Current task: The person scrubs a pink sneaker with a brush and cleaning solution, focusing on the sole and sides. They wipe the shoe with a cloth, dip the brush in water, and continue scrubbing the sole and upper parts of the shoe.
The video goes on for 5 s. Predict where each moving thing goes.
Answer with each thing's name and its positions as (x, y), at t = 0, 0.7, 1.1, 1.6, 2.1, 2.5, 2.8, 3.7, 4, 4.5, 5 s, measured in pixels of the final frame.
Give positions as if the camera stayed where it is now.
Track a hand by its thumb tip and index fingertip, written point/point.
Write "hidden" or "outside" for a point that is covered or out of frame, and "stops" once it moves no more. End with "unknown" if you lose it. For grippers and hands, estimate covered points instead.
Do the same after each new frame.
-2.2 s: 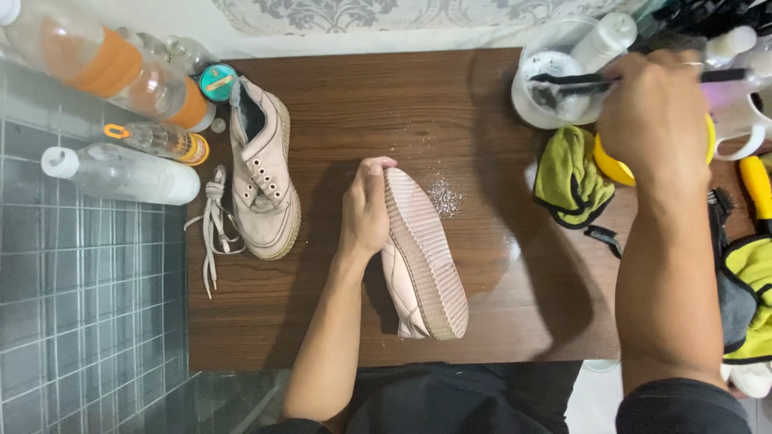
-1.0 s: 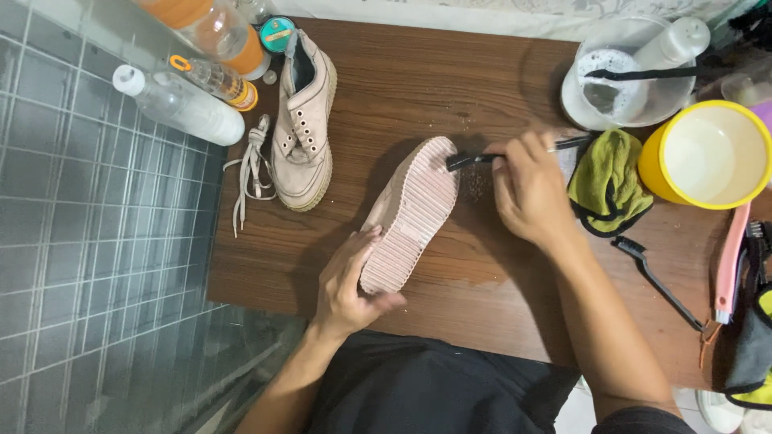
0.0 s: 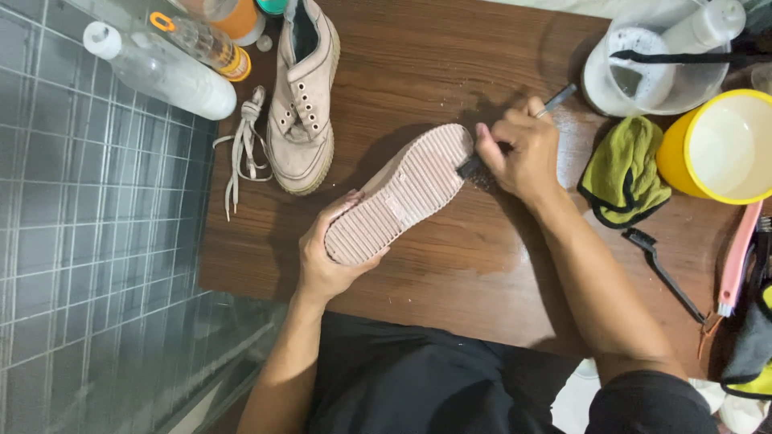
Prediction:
pink sneaker: (399, 195) (403, 187) (412, 184) (419, 176) (412, 179) (414, 180) (420, 178) (424, 172) (428, 173) (423, 167) (438, 144)
black scrubbing brush: (516, 131) (494, 160) (525, 142) (531, 126) (499, 136) (529, 108) (525, 140) (503, 172) (514, 168) (730, 100) (739, 70)
left hand: (386, 251)/(353, 202) (395, 243)/(358, 190) (402, 240)/(367, 192) (404, 235)/(373, 186) (401, 238)/(370, 183) (402, 238)/(370, 185) (405, 235)/(375, 187) (412, 231)/(378, 184) (412, 234)/(379, 186) (415, 226)/(375, 178) (431, 207)/(390, 154)
right hand: (478, 128)/(496, 150) (456, 160)/(474, 184) (494, 129)/(504, 157) (496, 116)/(506, 144) (464, 133)/(478, 154) (486, 112)/(499, 137) (493, 126)/(502, 157) (474, 164)/(477, 189) (491, 159)/(492, 176) (714, 72)/(683, 96) (699, 70)/(708, 75)

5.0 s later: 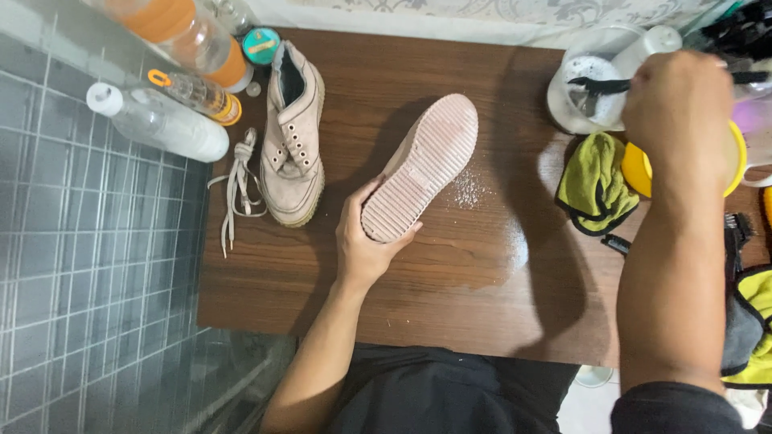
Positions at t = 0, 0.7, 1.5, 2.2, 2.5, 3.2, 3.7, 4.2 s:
pink sneaker: (420, 169) (401, 185) (399, 191) (396, 194) (394, 195) (403, 181) (404, 185) (404, 190)
black scrubbing brush: (678, 82) (500, 109) (448, 106) (438, 113) (421, 139) (468, 98) (461, 126) (465, 118)
left hand: (419, 227)/(376, 182) (392, 239)/(359, 194) (392, 239)/(357, 190) (394, 239)/(361, 193) (393, 240)/(360, 194) (395, 232)/(362, 187) (395, 240)/(366, 190) (396, 240)/(367, 192)
right hand: (644, 85)/(653, 88) (464, 107)/(477, 124) (418, 115)/(440, 126) (404, 129)/(423, 137) (398, 141)/(413, 146) (429, 98)/(449, 114) (420, 143)/(451, 154) (431, 115)/(445, 141)

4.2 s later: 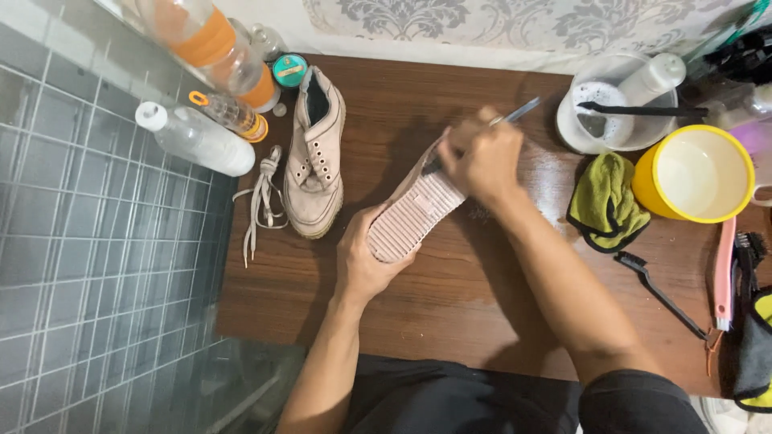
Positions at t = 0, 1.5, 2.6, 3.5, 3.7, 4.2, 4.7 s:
black scrubbing brush: (480, 136) (495, 167) (488, 201) (477, 157) (455, 166) (499, 117) (493, 118)
right hand: (448, 134)/(461, 158) (458, 166)/(470, 187) (458, 196)/(467, 215) (447, 163)/(474, 174) (430, 177)/(440, 192) (465, 115)/(478, 131) (460, 116)/(475, 129)

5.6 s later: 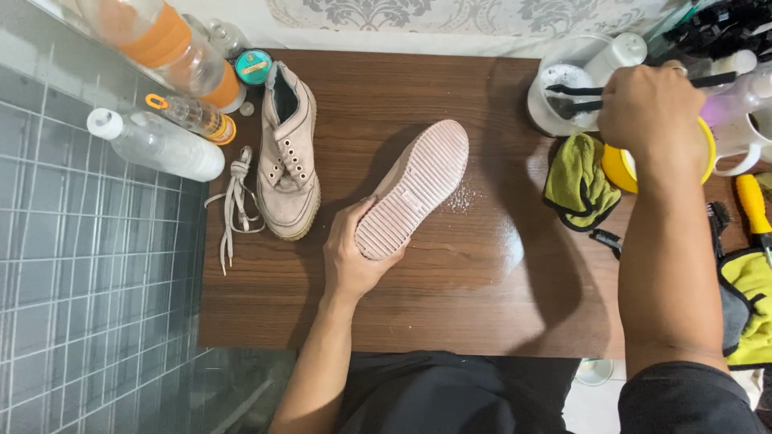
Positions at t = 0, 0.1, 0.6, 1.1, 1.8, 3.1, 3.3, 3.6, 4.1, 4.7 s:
pink sneaker: (413, 189) (414, 189) (414, 188) (428, 182) (431, 179) stops
black scrubbing brush: (649, 95) (641, 89) (664, 70) (487, 180) (481, 190) (512, 179) (479, 200) (466, 204) (457, 197) (482, 197)
left hand: (406, 243)/(370, 201) (408, 245)/(370, 201) (408, 244)/(370, 200) (415, 246)/(389, 197) (418, 241)/(394, 193) stops
right hand: (622, 100)/(611, 99) (616, 99)/(604, 93) (655, 67)/(649, 71) (457, 182)/(466, 193) (452, 190)/(465, 206) (482, 171)/(489, 192) (452, 199)/(463, 210) (438, 202)/(450, 218) (419, 201)/(430, 219) (450, 193)/(459, 214)

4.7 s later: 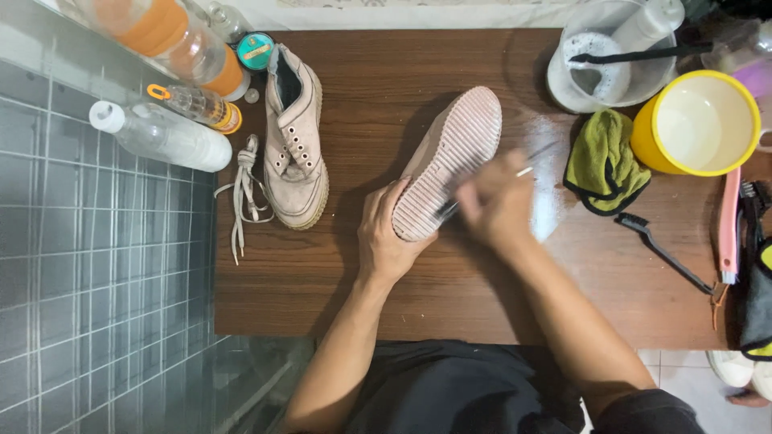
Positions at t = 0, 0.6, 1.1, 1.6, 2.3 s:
black scrubbing brush: (496, 181) (503, 161) (481, 160) (648, 95) (659, 89)
right hand: (462, 178)/(472, 199) (469, 157)/(472, 176) (448, 162)/(461, 184) (616, 65)/(612, 90) (614, 86)/(608, 91)

